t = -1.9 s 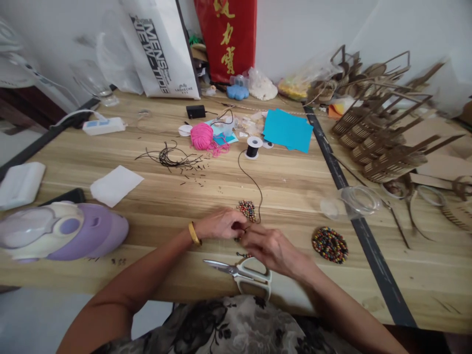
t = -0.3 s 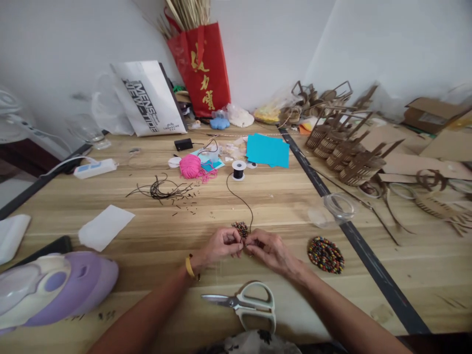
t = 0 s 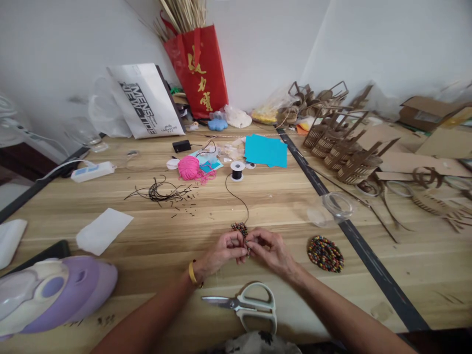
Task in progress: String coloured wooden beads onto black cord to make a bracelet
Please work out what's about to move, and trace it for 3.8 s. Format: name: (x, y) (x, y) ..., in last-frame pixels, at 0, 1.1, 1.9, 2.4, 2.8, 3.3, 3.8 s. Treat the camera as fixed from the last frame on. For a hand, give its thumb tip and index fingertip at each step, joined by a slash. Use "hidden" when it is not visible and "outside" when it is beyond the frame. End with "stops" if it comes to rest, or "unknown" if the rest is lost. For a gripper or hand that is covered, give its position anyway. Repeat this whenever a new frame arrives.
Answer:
wooden bead bracelet on black cord: (244, 253) (243, 253) (243, 252) (244, 249) (246, 241) (248, 247) (239, 247)
left hand: (251, 252)/(247, 250) (248, 245)/(245, 245) (247, 244)/(246, 245) (243, 236)/(248, 245) (241, 234)/(249, 241) (244, 228)/(255, 234) (246, 222)/(253, 230)
right hand: (247, 244)/(246, 246) (248, 245)/(247, 245) (247, 247)/(248, 245) (252, 242)/(251, 245) (262, 241)/(261, 243) (256, 245)/(255, 244) (237, 255)/(239, 261)

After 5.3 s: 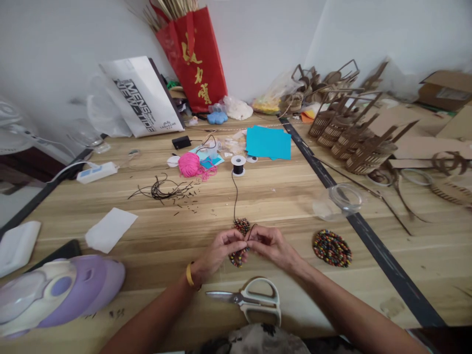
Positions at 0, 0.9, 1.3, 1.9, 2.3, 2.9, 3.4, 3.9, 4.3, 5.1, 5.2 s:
wooden bead bracelet on black cord: (238, 257) (236, 261) (234, 264) (231, 267) (231, 266) (232, 262) (232, 263) (233, 262) (236, 259) stops
left hand: (247, 244)/(245, 246) (248, 249)/(243, 249) (249, 253)/(243, 251) (249, 255)/(244, 254) (246, 253)/(241, 251) (244, 248)/(238, 247) (246, 249)/(241, 247) (247, 249)/(242, 248) (247, 248)/(245, 248) stops

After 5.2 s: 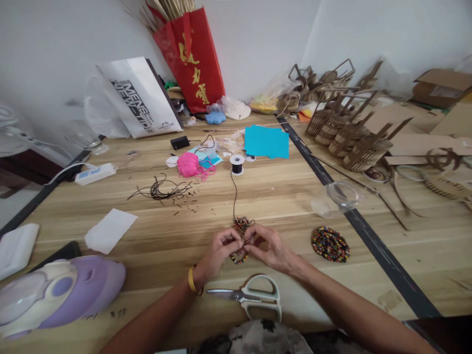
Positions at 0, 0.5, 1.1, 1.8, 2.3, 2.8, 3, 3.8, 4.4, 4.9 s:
right hand: (245, 247)/(245, 243) (245, 246)/(243, 246) (247, 244)/(247, 245) (247, 246)/(248, 247) (247, 247)/(249, 247) (246, 247)/(248, 247) (247, 247)/(247, 248) (246, 250)/(246, 248) (245, 255)/(248, 255) (249, 246)/(250, 252)

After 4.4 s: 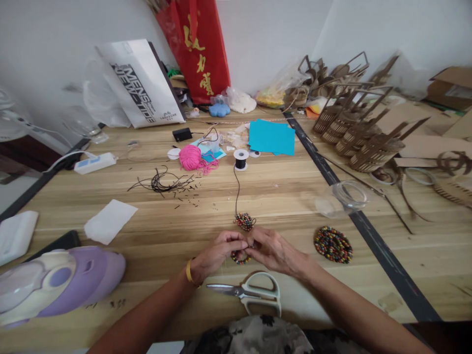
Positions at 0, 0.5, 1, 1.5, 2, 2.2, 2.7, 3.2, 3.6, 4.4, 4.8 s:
wooden bead bracelet on black cord: (240, 256) (241, 253) (246, 253) (244, 251) (246, 250) (244, 250) (246, 245) (246, 245) (247, 247) (250, 248) (248, 250)
left hand: (250, 245)/(249, 249) (251, 242)/(247, 247) (253, 246)/(250, 248) (248, 240)/(248, 245) (243, 243)/(247, 244) (243, 240)/(246, 244) (245, 240)/(247, 245) (242, 236)/(245, 243) (247, 237)/(246, 243) (248, 242)/(245, 248) (249, 244)/(245, 249)
right hand: (247, 252)/(250, 252) (251, 243)/(253, 249) (251, 241)/(252, 248) (251, 237)/(249, 242) (247, 247)/(248, 251) (248, 248)/(250, 251) (249, 245)/(249, 247) (250, 242)/(251, 246) (250, 244)/(250, 248) (253, 244)/(252, 251) (252, 248)/(250, 252)

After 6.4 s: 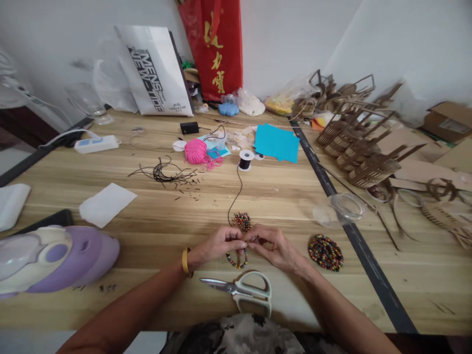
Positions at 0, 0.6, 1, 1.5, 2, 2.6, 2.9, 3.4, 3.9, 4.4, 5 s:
wooden bead bracelet on black cord: (237, 257) (237, 257) (236, 254) (236, 251) (238, 256) (244, 248) (245, 245) (242, 244) (237, 249) stops
left hand: (250, 246)/(244, 251) (250, 247)/(245, 252) (248, 244)/(246, 247) (248, 239)/(242, 243) (250, 247)/(244, 250) (256, 241)/(247, 244) (253, 237)/(246, 240) (252, 234)/(244, 236) (248, 240)/(242, 244) stops
right hand: (248, 246)/(244, 246) (249, 245)/(248, 249) (251, 240)/(250, 245) (253, 240)/(249, 242) (250, 243)/(246, 244) (258, 236)/(252, 234) (257, 235)/(253, 235) (256, 233)/(253, 237) (252, 241)/(248, 242) (250, 242)/(243, 236) (251, 241)/(246, 242)

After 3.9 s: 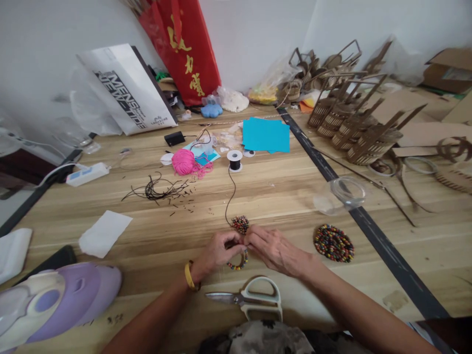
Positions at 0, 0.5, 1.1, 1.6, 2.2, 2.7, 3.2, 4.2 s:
right hand: (250, 247)/(247, 249) (249, 249)/(241, 244) (249, 248)/(245, 250) (249, 247)/(246, 250) (249, 252)/(240, 250) (249, 259)/(238, 254) (248, 257)/(239, 254) (245, 245)/(246, 247)

